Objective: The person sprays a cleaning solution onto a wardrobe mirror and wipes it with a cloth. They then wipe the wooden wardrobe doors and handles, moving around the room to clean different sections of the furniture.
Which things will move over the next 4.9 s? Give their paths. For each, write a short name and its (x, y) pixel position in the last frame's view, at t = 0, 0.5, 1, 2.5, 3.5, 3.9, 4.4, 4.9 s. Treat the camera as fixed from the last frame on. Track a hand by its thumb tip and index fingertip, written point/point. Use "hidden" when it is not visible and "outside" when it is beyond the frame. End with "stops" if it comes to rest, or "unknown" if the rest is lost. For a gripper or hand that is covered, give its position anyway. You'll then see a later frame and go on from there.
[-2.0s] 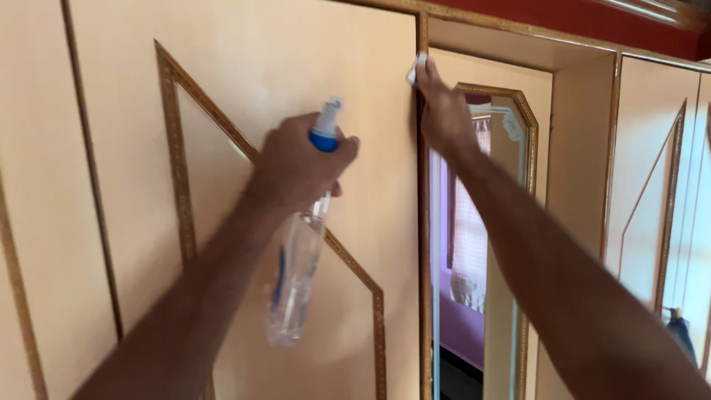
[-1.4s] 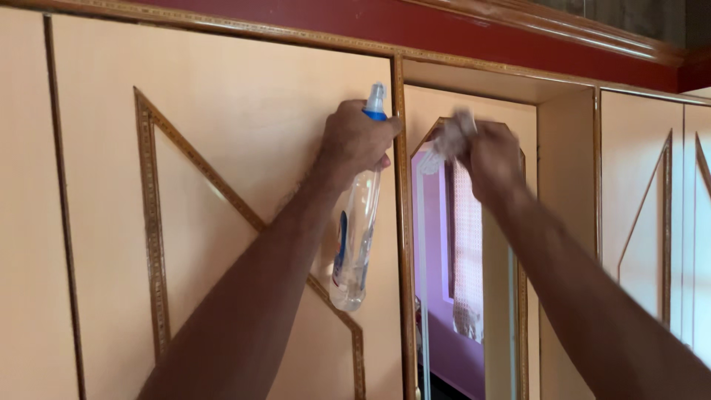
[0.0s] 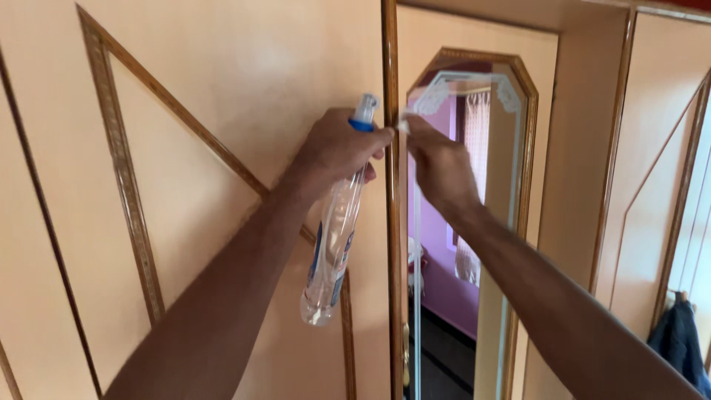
clear spray bottle with blue collar: (339, 217) (330, 342) outside outside hidden hidden hidden hidden
small white checked cloth: (405, 124) (384, 265) (383, 350) outside outside hidden outside outside
left hand: (389, 133)/(377, 146) (373, 262)/(365, 271) (355, 327)/(348, 332) outside unknown
right hand: (420, 149)/(401, 129) (391, 296)/(381, 266) (405, 386)/(378, 347) outside unknown

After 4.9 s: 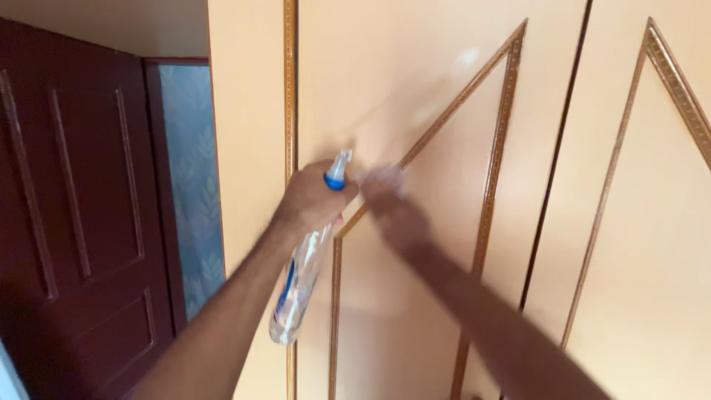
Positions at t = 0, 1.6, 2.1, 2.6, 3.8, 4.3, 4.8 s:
clear spray bottle with blue collar: (309, 252) (244, 240) (244, 236) (249, 206) (266, 233) (286, 303) (332, 340)
small white checked cloth: (382, 182) (406, 135) (434, 103) (348, 204) (354, 205) (473, 228) (429, 308)
left hand: (356, 185)/(348, 193) (294, 174)/(286, 181) (301, 166)/(289, 176) (303, 134)/(295, 146) (317, 164)/(308, 175) (340, 244)/(331, 251) (387, 288)/(379, 292)
right hand: (386, 203)/(377, 185) (406, 156)/(403, 134) (433, 123)/(422, 103) (360, 219)/(346, 201) (355, 230)/(339, 206) (488, 245)/(477, 226) (435, 331)/(426, 300)

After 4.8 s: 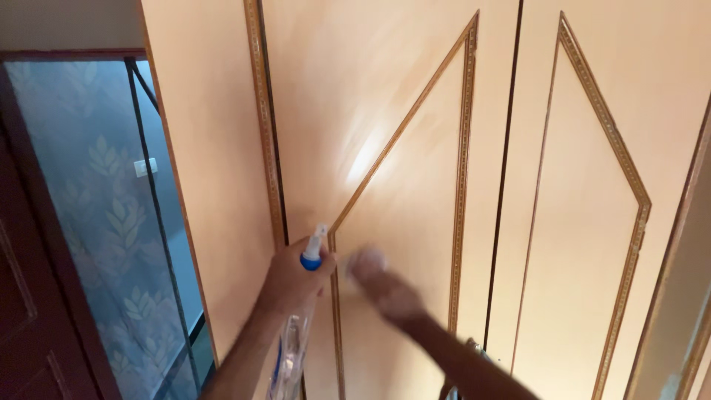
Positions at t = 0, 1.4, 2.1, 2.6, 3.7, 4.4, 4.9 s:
clear spray bottle with blue collar: (297, 322) (285, 329) (357, 392) outside hidden (427, 398) (443, 330)
small white checked cloth: (366, 263) (383, 202) outside outside outside outside (596, 236)
left hand: (335, 256)/(327, 263) (320, 265)/(311, 273) (387, 363)/(377, 367) outside outside (471, 363)/(462, 365) (473, 278)/(460, 288)
right hand: (374, 281)/(361, 258) (393, 218)/(377, 197) outside outside outside outside/(533, 395) (602, 238)/(610, 225)

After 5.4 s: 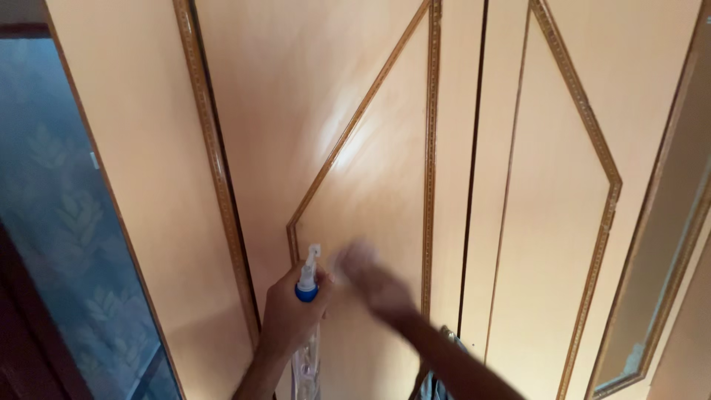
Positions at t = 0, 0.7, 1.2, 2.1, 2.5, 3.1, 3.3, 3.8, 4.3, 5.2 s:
clear spray bottle with blue collar: (307, 333) (282, 338) (275, 337) (276, 344) (284, 354) (250, 346) (234, 352) (253, 334) (342, 335) (459, 244)
small white checked cloth: (353, 260) (356, 313) (331, 257) (361, 247) (356, 295) (418, 85) (374, 114) (322, 277) (453, 312) (603, 103)
left hand: (333, 279)/(326, 284) (310, 280)/(304, 284) (300, 277)/(295, 280) (309, 284)/(302, 288) (312, 296)/(307, 300) (280, 280)/(275, 286) (262, 286)/(256, 296) (287, 286)/(282, 289) (380, 302)/(372, 305) (490, 199)/(482, 202)
right hand: (357, 278)/(345, 257) (361, 320)/(344, 314) (343, 267)/(325, 248) (371, 265)/(356, 251) (367, 309)/(351, 292) (427, 112)/(414, 90) (366, 146)/(361, 123) (338, 286)/(326, 271) (456, 313)/(455, 309) (604, 99)/(597, 102)

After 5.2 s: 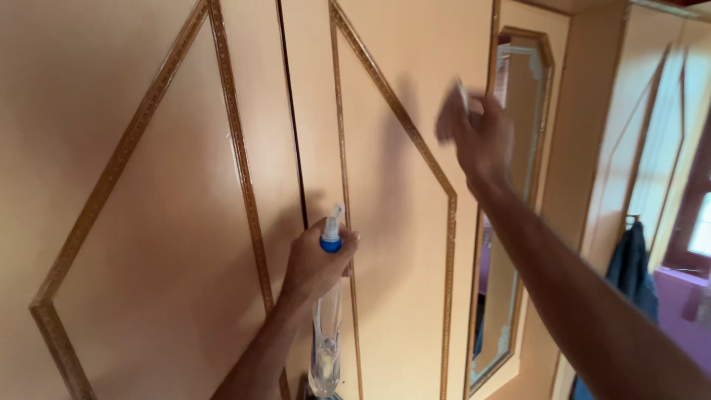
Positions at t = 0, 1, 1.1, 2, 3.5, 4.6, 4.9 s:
clear spray bottle with blue collar: (328, 303) (299, 310) (297, 313) (271, 328) (260, 339) (102, 351) outside
small white checked cloth: (453, 111) (380, 124) (362, 100) (363, 162) (446, 231) (345, 42) (88, 137)
left hand: (357, 236)/(349, 241) (339, 252)/(328, 259) (337, 253)/(327, 260) (313, 268)/(305, 272) (303, 279)/(295, 284) (152, 254)/(148, 267) outside
right hand: (454, 107)/(448, 110) (378, 148)/(384, 125) (363, 128)/(365, 101) (360, 187)/(364, 158) (437, 233)/(440, 226) (348, 67)/(347, 57) (122, 141)/(90, 113)

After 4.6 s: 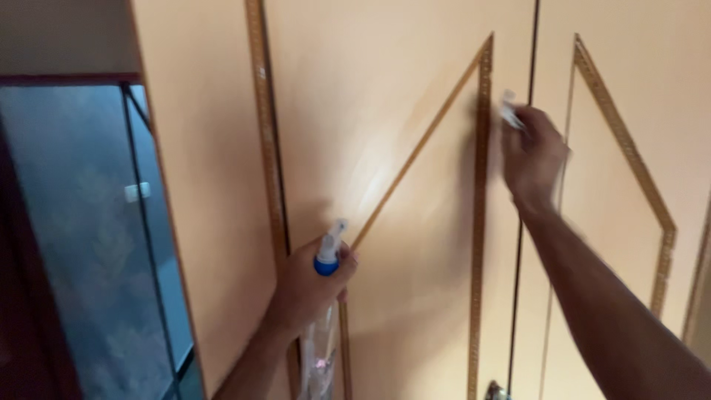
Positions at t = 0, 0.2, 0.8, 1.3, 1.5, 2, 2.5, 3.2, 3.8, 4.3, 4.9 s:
clear spray bottle with blue collar: (320, 317) (245, 328) (238, 362) (284, 365) (290, 369) (306, 375) (379, 333) (398, 224) (388, 313) (351, 336) outside
small white checked cloth: (510, 112) (323, 173) (392, 162) (398, 246) (433, 247) (424, 266) (453, 287) (469, 52) (447, 310) (430, 213) (454, 368)
left hand: (355, 259)/(349, 267) (280, 257)/(275, 265) (272, 290)/(267, 297) (322, 306)/(317, 311) (329, 314)/(322, 319) (345, 326)/(338, 334) (416, 292)/(408, 297) (442, 165)/(433, 174) (427, 266)/(420, 272) (388, 291)/(380, 296) (421, 372)/(415, 371)
right hand: (510, 131)/(509, 123) (338, 177)/(331, 159) (393, 179)/(389, 152) (407, 278)/(391, 255) (441, 274)/(433, 247) (443, 280)/(421, 263) (465, 313)/(455, 283) (485, 77)/(480, 43) (461, 330)/(454, 298) (434, 232)/(431, 200) (469, 374)/(461, 360)

